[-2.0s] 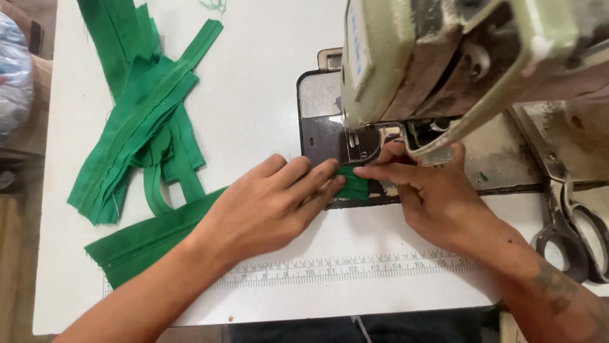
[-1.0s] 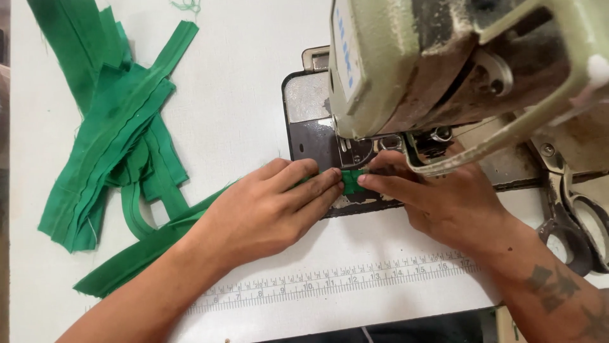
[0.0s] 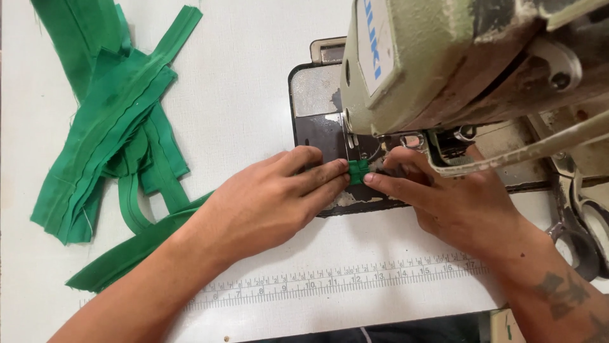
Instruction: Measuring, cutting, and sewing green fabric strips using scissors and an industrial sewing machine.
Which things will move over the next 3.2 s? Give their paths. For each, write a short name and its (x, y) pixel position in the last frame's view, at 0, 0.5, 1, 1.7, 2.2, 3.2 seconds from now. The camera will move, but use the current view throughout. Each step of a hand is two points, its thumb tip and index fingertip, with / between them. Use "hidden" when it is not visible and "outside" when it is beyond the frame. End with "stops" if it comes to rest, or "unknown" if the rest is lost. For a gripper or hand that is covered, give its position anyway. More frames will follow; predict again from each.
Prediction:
green fabric piece with narrow tail: (176, 222) (176, 222) (177, 220) (175, 213) (175, 211) (178, 207)
left hand: (323, 195)/(342, 174) (321, 193)/(342, 174) (322, 191)/(340, 176) (317, 185)/(341, 164) (313, 181)/(341, 160) (317, 182)/(344, 156)
right hand: (420, 167)/(372, 164) (401, 168)/(376, 174) (387, 183)/(385, 184) (464, 141)/(400, 146) (440, 163)/(398, 152) (396, 189)/(381, 155)

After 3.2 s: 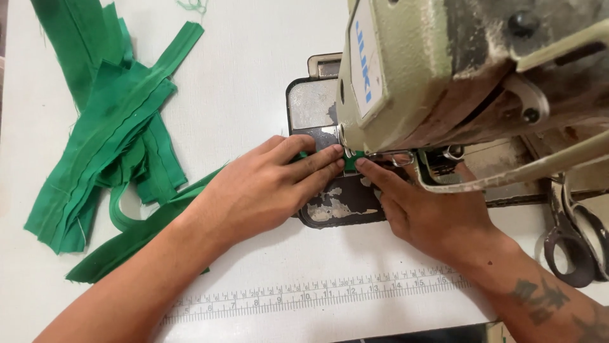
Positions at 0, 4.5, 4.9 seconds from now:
green fabric piece with narrow tail: (176, 210) (128, 315) (115, 318)
large black-handled scissors: (559, 195) hidden (508, 321)
left hand: (312, 187)/(338, 161) (245, 295)/(249, 286) (286, 302)/(281, 282)
right hand: (389, 194)/(375, 161) (500, 205)/(479, 150) (605, 339)/(526, 321)

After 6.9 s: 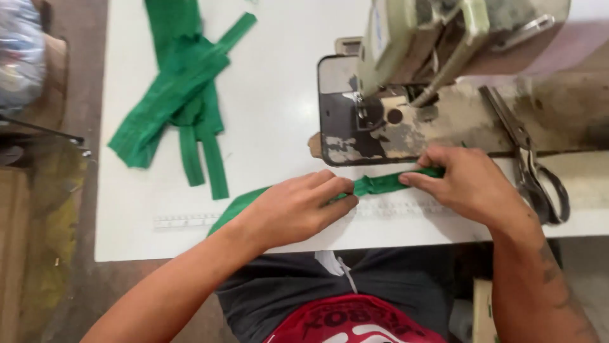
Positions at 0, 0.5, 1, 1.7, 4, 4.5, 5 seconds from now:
green fabric piece with narrow tail: (249, 202) (261, 198) (255, 199) (271, 197) (302, 196) (352, 194) (351, 190)
narrow green fabric strip: (395, 181) (405, 177) (396, 213) (370, 226) hidden hidden hidden
left hand: (342, 202)/(348, 195) (349, 208)/(369, 190) (352, 220)/(364, 191) (349, 216)/(382, 217) (250, 209)/(262, 199) (331, 206)/(343, 191) (335, 204)/(337, 201)
right hand: (403, 175)/(422, 182) (410, 172)/(440, 180) (398, 182)/(376, 174) (390, 227)/(384, 185) (353, 227)/(357, 188) (381, 223)/(366, 186) (379, 222)/(362, 184)

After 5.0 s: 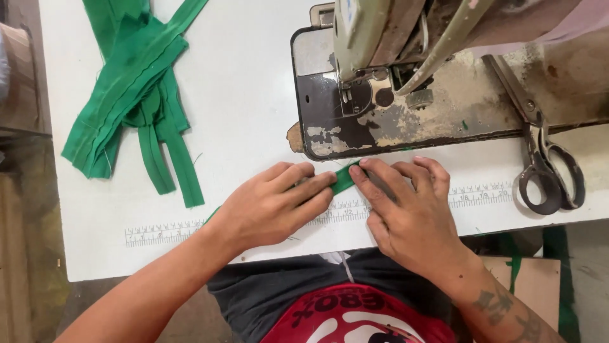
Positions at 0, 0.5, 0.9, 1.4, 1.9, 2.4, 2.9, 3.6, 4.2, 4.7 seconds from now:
green fabric piece with narrow tail: (341, 178) (342, 176) (342, 180) (345, 182) (347, 181) (347, 181) (348, 181) (347, 178) (333, 229) (351, 182)
large black-handled scissors: (535, 129) (531, 127) (523, 215) (460, 286) (433, 285) (437, 279) (436, 276) (497, 115) stops
left hand: (322, 196)/(325, 192) (333, 196)/(334, 188) (326, 197)/(333, 187) (333, 198)/(337, 190) (332, 200)/(339, 191) (331, 201)/(338, 191) (333, 202)/(338, 191) (344, 202)/(346, 195) (353, 210)/(353, 168) (364, 228)/(353, 197)
right hand: (374, 210)/(352, 170) (533, 183)/(542, 140) (550, 308)/(537, 231) (503, 333)/(488, 291) (444, 339)/(441, 277) outside/(449, 274) (455, 338)/(445, 273) (364, 203)/(348, 166) (366, 178)/(346, 141) (347, 104)/(346, 101)

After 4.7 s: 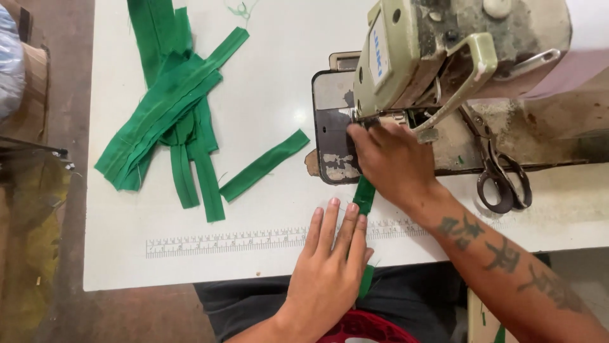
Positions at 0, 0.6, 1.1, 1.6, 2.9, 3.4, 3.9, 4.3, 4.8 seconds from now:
green fabric piece with narrow tail: (364, 205) (364, 195) (364, 193) (381, 241) (370, 226) stops
left hand: (375, 247)/(365, 218) (380, 235)/(364, 200) (377, 227)/(368, 194) (381, 215)/(372, 176) (354, 175)/(360, 169) (363, 168)/(364, 165) (367, 175)/(361, 163) (361, 159)/(357, 159) (359, 164)/(355, 168)
right hand: (359, 137)/(358, 135) (393, 122)/(389, 122) (393, 123)/(451, 80) (365, 151)/(365, 145) (374, 173)/(372, 166) (374, 173)/(374, 168) (372, 172)/(372, 170) (372, 162)/(373, 159) (368, 170)/(369, 168)

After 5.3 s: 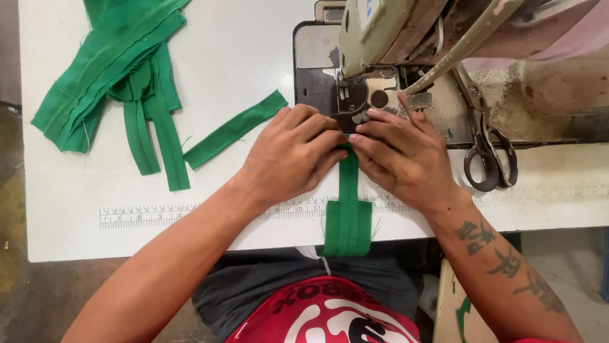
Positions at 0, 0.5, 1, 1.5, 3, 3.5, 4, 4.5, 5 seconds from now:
green fabric piece with narrow tail: (348, 205) (340, 203) (319, 152) (237, 151) (237, 129) (236, 133) stops
left hand: (347, 147)/(339, 139) (342, 171)/(333, 133) (302, 183)/(322, 163) (326, 152)/(340, 131) (325, 146)/(341, 133) (323, 149)/(340, 131) (324, 147)/(337, 133) stops
right hand: (355, 142)/(351, 141) (354, 176)/(347, 139) (340, 162)/(348, 124) (351, 158)/(348, 133) (357, 132)/(356, 120) (355, 125)/(347, 119) (347, 123)/(350, 116) (360, 120)/(346, 122) (348, 117)/(352, 106)

